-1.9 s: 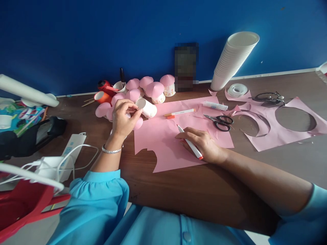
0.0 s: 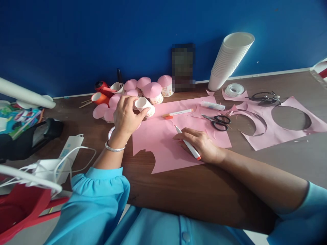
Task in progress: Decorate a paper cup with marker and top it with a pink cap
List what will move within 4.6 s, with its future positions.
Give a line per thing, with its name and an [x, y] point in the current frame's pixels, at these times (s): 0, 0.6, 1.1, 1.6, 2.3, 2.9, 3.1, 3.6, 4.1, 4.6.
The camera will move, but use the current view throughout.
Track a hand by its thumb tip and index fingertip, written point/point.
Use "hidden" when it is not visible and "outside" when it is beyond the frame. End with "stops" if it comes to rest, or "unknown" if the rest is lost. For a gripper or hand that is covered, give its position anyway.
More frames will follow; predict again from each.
white marker with red end: [188, 143] [188, 143] [188, 142] [188, 141] [188, 136] [191, 132] [192, 133] [192, 135] [220, 134] [204, 135]
red marker cap: [168, 118] [168, 118] [168, 118] [168, 118] [168, 118] [169, 122] [168, 122] [155, 123] [179, 143] [164, 131]
left hand: [146, 109]/[139, 102] [135, 108]/[138, 106] [134, 107]/[136, 105] [138, 111]/[140, 110] [151, 125]/[153, 122] [166, 123]/[169, 122] [166, 124]/[169, 121] [160, 123]/[151, 115] [181, 149]/[179, 142] [170, 134]/[168, 131]
right hand: [179, 142]/[174, 140] [179, 143]/[174, 140] [179, 142]/[173, 139] [179, 142]/[174, 139] [180, 137]/[174, 131] [182, 132]/[177, 125] [181, 133]/[176, 125] [180, 133]/[178, 125] [210, 129]/[207, 131] [195, 132]/[191, 128]

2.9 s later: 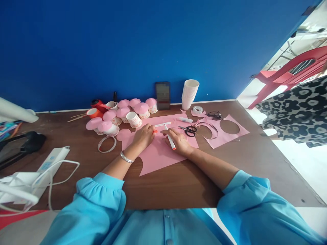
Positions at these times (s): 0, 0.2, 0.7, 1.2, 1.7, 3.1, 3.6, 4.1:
white marker with red end: [170, 138] [171, 139] [171, 140] [183, 133] [177, 138] [163, 139] [166, 116] [167, 117]
red marker cap: [155, 132] [154, 132] [143, 133] [160, 144] [150, 138] [150, 144] [158, 116] [157, 116]
left hand: [152, 133]/[154, 133] [152, 134]/[155, 132] [147, 133]/[140, 127] [162, 147]/[161, 144] [155, 140]/[153, 139] [155, 145]/[155, 143] [129, 136]/[128, 128] [124, 138]/[125, 133]
right hand: [164, 139]/[160, 134] [163, 139]/[160, 133] [162, 138]/[161, 134] [177, 131]/[178, 134] [171, 135]/[170, 134] [162, 136]/[166, 140] [170, 115]/[167, 117] [160, 139]/[156, 137]

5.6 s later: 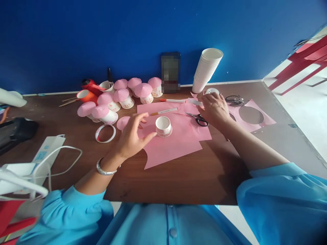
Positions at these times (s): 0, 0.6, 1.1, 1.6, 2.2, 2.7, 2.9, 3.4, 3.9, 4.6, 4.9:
white and blue glue stick: [195, 102] [197, 145] [195, 117] [180, 110] [180, 122] [178, 117] [176, 116] [165, 135] [163, 132] [165, 136] [164, 137]
left hand: [154, 133]/[150, 116] [149, 157]/[145, 158] [147, 127]/[147, 119] [172, 137]/[161, 114] [170, 135]/[167, 127] [173, 138]/[168, 123] [171, 137]/[157, 110] [164, 137]/[163, 136] [164, 137]/[162, 132] [166, 138]/[162, 136] [167, 140]/[165, 137]
right hand: [198, 105]/[197, 102] [203, 143]/[196, 137] [195, 117]/[197, 120] [182, 102]/[181, 110] [173, 123]/[174, 121] [175, 116]/[175, 117] [175, 116]/[178, 115] [170, 142]/[173, 135] [169, 140]/[172, 133] [171, 138]/[171, 140] [172, 137]/[171, 145]

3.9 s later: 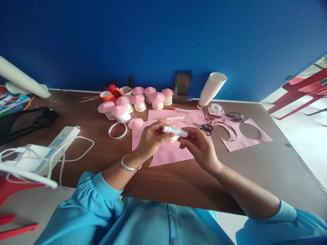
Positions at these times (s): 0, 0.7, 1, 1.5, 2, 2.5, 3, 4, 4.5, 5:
white and blue glue stick: [175, 131] [175, 135] [175, 137] [175, 137] [195, 128] [189, 117] [186, 125] stops
left hand: [177, 134]/[174, 131] [178, 136]/[173, 136] [178, 139]/[176, 136] [178, 138]/[174, 138] [172, 142]/[163, 120] [177, 138]/[174, 130] [182, 140]/[178, 130] [179, 140]/[179, 130] stops
right hand: [181, 138]/[182, 134] [182, 138]/[180, 140] [182, 137]/[179, 145] [184, 138]/[180, 148] [198, 129]/[197, 129] [189, 117]/[189, 113] [184, 127]/[183, 123] [179, 129]/[180, 124] [180, 125]/[181, 122] [180, 126]/[183, 122]

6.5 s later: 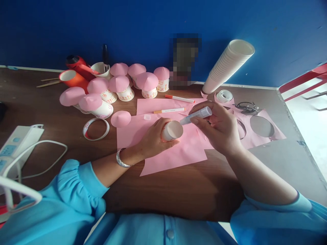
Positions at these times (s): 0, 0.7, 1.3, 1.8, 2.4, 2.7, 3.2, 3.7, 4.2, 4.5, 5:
white and blue glue stick: [196, 116] [195, 117] [194, 120] [192, 120] [194, 120] [194, 121] [195, 120] [195, 120] [194, 117] [193, 122] [191, 127]
right hand: [191, 116]/[192, 114] [189, 117]/[191, 117] [186, 120]/[193, 119] [184, 120]/[195, 122] [188, 119]/[198, 121] [187, 119]/[198, 122] [188, 117]/[198, 120] [188, 118]/[197, 121] [186, 117]/[196, 120] [187, 122]/[195, 123] [185, 126]/[193, 126]

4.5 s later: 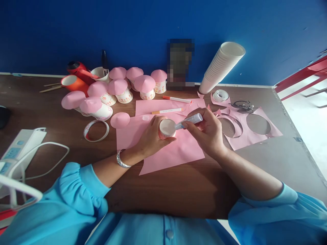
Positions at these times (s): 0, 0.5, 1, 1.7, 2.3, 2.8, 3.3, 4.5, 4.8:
white and blue glue stick: [189, 121] [186, 126] [191, 119] [187, 125] [191, 119] [190, 119] [191, 119] [185, 133] [190, 123]
right hand: [183, 121]/[190, 122] [181, 124]/[189, 125] [184, 119]/[193, 121] [179, 123]/[189, 124] [187, 111]/[191, 119] [187, 112]/[192, 120] [185, 116]/[192, 120] [177, 132]/[184, 131] [183, 123]/[190, 123]

